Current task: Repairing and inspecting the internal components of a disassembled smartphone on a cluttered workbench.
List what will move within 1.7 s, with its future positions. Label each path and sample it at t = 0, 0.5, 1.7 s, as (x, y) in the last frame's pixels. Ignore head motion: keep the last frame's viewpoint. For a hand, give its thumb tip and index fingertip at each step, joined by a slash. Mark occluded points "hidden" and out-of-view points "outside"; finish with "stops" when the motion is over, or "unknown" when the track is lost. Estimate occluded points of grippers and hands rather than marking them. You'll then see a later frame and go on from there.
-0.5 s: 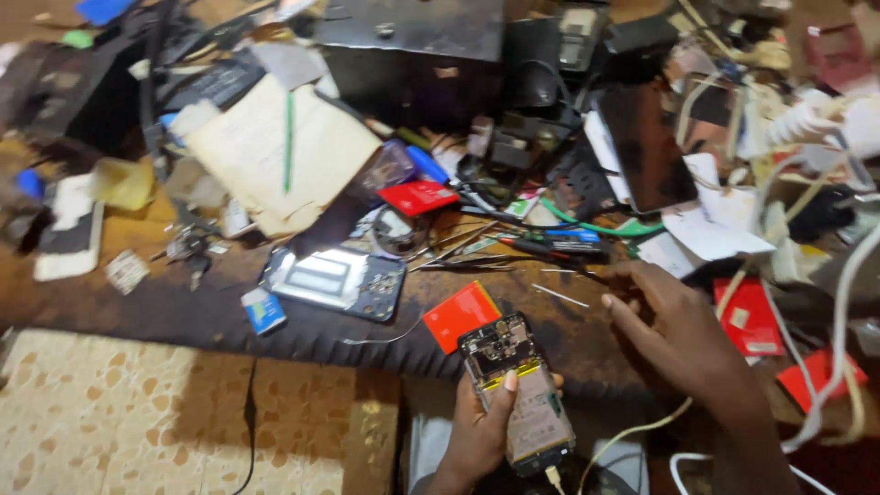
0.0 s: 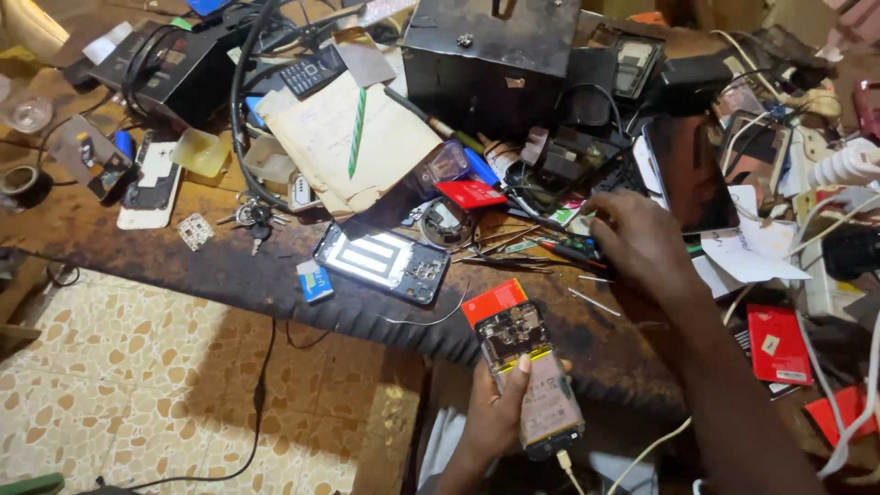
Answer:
left hand: (528, 361)/(537, 351) (532, 364)/(538, 354) (520, 361)/(519, 348)
right hand: (592, 221)/(584, 215) (593, 224)/(594, 216) (650, 383)/(640, 370)

